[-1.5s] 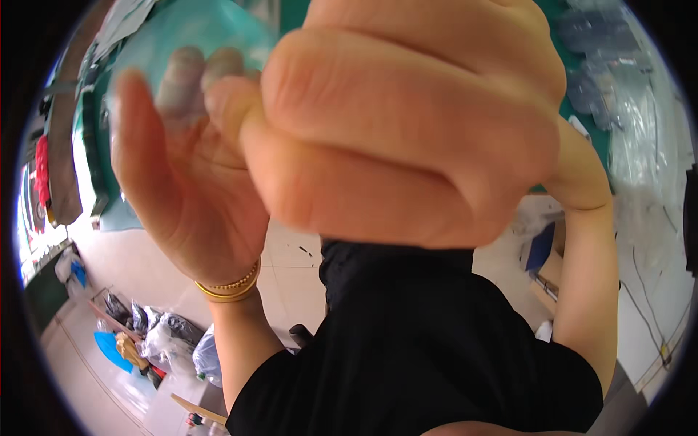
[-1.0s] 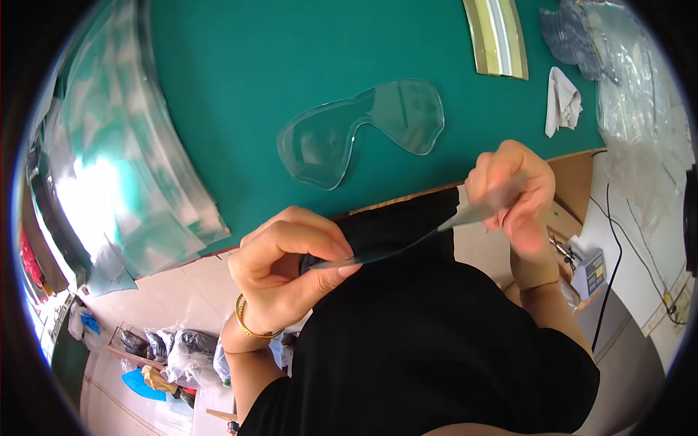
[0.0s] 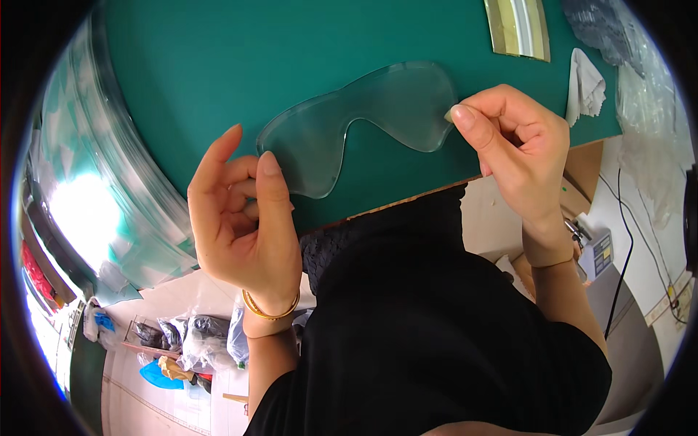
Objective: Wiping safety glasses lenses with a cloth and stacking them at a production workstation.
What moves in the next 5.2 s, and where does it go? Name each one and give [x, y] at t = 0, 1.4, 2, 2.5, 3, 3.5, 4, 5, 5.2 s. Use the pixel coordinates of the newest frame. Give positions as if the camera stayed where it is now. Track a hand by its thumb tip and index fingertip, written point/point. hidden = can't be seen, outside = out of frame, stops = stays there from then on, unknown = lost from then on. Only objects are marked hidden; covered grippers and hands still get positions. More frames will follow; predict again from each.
tinted lens-shaped film: [354, 105] [352, 105] [352, 98] [359, 92] [345, 92] [370, 106] [351, 98] [358, 99] [362, 102]
yellow striped squeegee card: [519, 26] [519, 26] [519, 34] [501, 63] [479, 91] [476, 86] [449, 68] [570, 104] [570, 104]
left hand: [268, 159]/[233, 133] [268, 156]/[233, 131] [268, 150]/[237, 125] [273, 144]/[241, 118] [267, 148]/[232, 124] [271, 196]/[176, 171] [268, 172]/[187, 140] [269, 186]/[172, 157] [264, 188]/[169, 163]
right hand: [458, 112]/[462, 123] [450, 114]/[455, 120] [509, 8]/[545, 2] [497, 81]/[534, 57] [476, 110]/[505, 69] [464, 118]/[504, 106] [442, 102]/[484, 90] [442, 99]/[481, 47] [445, 100]/[469, 52]

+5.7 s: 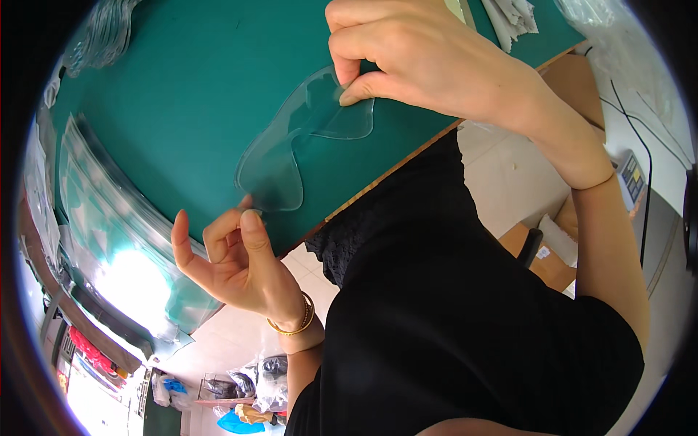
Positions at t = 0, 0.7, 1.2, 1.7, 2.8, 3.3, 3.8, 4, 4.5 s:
clear goggle lens: [288, 125] [288, 125] [288, 125] [288, 125] [288, 125] [288, 125] [288, 125] [288, 125] [322, 128]
tinted lens-shaped film: [286, 128] [291, 123] [289, 119] [280, 135] [280, 135] [273, 188] [273, 188] [273, 188] [322, 127]
yellow striped squeegee card: [460, 11] [431, 19] [374, 20] [348, 72] [283, 84] [250, 126] [255, 145] [247, 149] outside
left hand: [247, 212]/[183, 212] [248, 200]/[184, 199] [251, 198]/[188, 196] [248, 211]/[169, 203] [265, 220]/[197, 198] [275, 217]/[200, 192] [277, 218]/[206, 199] [272, 218]/[213, 203] [282, 164]/[264, 139]
right hand: [358, 103]/[367, 82] [416, 15]/outside [393, 34]/outside [362, 93]/[384, 48] [299, 86]/[309, 24] [282, 138]/[286, 95] [281, 177]/[283, 133] [273, 164]/[274, 110] outside

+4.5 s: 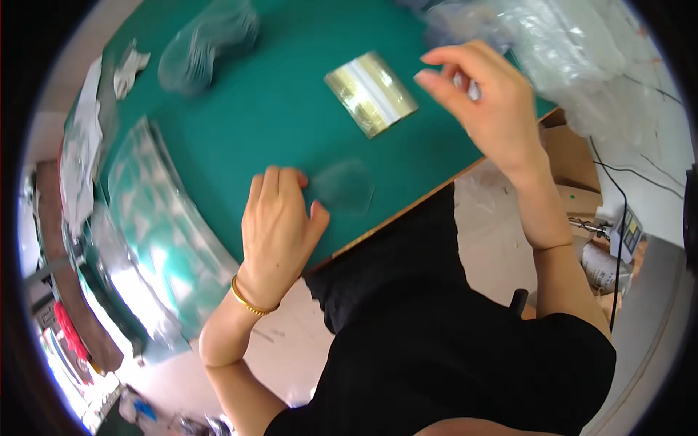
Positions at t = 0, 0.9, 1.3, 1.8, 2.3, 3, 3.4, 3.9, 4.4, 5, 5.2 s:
clear goggle lens: [344, 185] [221, 9] [221, 9] hidden hidden hidden hidden hidden hidden hidden hidden
tinted lens-shaped film: [344, 185] [221, 9] [221, 9] hidden hidden hidden hidden hidden hidden hidden hidden
white wiping cloth: [467, 85] [467, 85] [467, 85] [347, 181] [289, 225] [368, 180] [447, 137] [463, 117] [478, 97] stops
clear goggle lens: hidden [465, 9] [301, 195] [321, 179] stops
large clear plastic sheet: [161, 234] [161, 234] [161, 234] [161, 234] [161, 234] [161, 234] [161, 234] [181, 256] [164, 283] [174, 254] [175, 269]
left hand: [311, 207]/[303, 185] [174, 53]/[165, 24] [276, 224]/[260, 191] [309, 244]/[272, 205] [312, 240]/[278, 203] [310, 241]/[274, 203] [310, 242]/[275, 209] [187, 298]/[175, 300] [162, 311]/[159, 302] [180, 307]/[180, 300] [176, 309]/[174, 301]
right hand: [444, 66]/[453, 46] [489, 5]/outside [350, 163]/[350, 143] [377, 175]/[352, 162] [308, 224]/[301, 219] [376, 175]/[370, 167] [448, 114]/[450, 106] [301, 110]/[277, 102] [162, 310]/[151, 297] [122, 159]/[130, 165] [153, 278]/[147, 262]

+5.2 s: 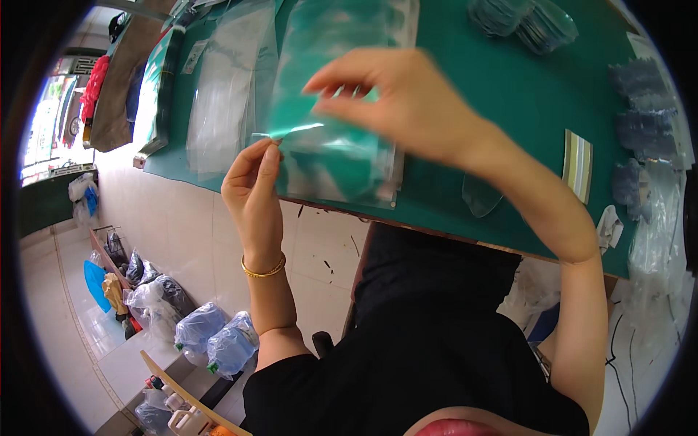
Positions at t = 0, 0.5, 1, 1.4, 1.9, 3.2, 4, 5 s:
yellow striped squeegee card: [577, 166] [577, 166] [577, 166] [577, 166] [577, 166] [577, 166] [577, 166] [571, 203]
tinted lens-shaped film: hidden [400, 23] [473, 157] [522, 290] [514, 205] [510, 191] stops
large clear plastic sheet: [333, 114] [342, 101] [359, 90] stops
left hand: [277, 148]/[279, 138] [281, 143]/[279, 134] [466, 176]/[471, 146] [491, 277]/[486, 257] [468, 206]/[470, 198] [465, 187]/[456, 157] [466, 186]/[454, 154] [469, 181]/[458, 151]
right hand: [332, 96]/[332, 77] outside/[434, 13] [493, 195]/[501, 202] [579, 295]/[571, 247] [560, 217]/[557, 225] [551, 203]/[548, 213] [548, 204]/[547, 214] [571, 186]/[588, 184]

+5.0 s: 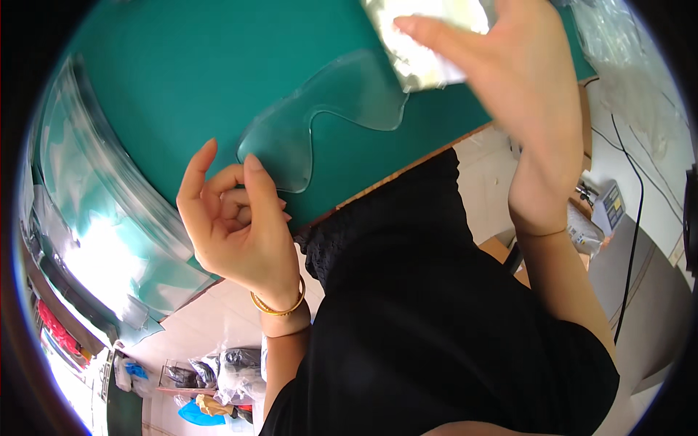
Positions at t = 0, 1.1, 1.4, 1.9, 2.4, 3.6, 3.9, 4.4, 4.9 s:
yellow striped squeegee card: [425, 38] [382, 64] [308, 63] [273, 79] [249, 114] outside stops
white wiping cloth: [533, 37] [533, 37] [533, 37] [533, 37] [533, 37] [533, 37] [533, 37] [533, 37] [339, 104]
tinted lens-shaped film: [314, 101] [289, 119] [271, 144] [269, 151] [267, 174] hidden hidden hidden hidden
clear goggle lens: hidden hidden hidden hidden hidden outside hidden [279, 124] [279, 124]
left hand: [250, 165]/[207, 151] [238, 182]/[161, 176] [245, 172]/[179, 164] [254, 172]/[190, 151] [266, 202]/[208, 165] unknown
right hand: [396, 19]/outside [394, 82]/[423, 39] [332, 91]/[356, 54] [304, 99]/[320, 66] [286, 136]/[295, 98] unknown

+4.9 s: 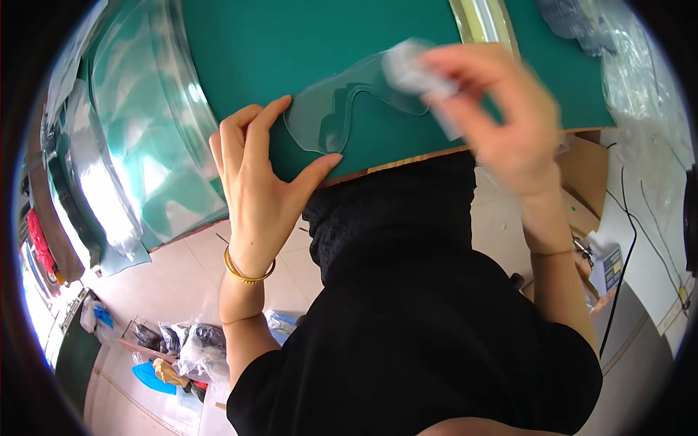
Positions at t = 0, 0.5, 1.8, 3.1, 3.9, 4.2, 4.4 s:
white wiping cloth: [414, 72] [303, 125] [565, 68] [565, 68] [565, 68] hidden hidden
large clear plastic sheet: [147, 125] [147, 125] [147, 125] [109, 155] [90, 185] [52, 222] hidden
left hand: [324, 161]/[286, 103] [331, 155]/[296, 99] [167, 219]/[145, 218] [91, 124]/[103, 112] [75, 164]/[70, 155] unknown
right hand: [439, 96]/[429, 60] [342, 138]/[330, 131] [522, 18]/outside [173, 233]/[136, 228] unknown

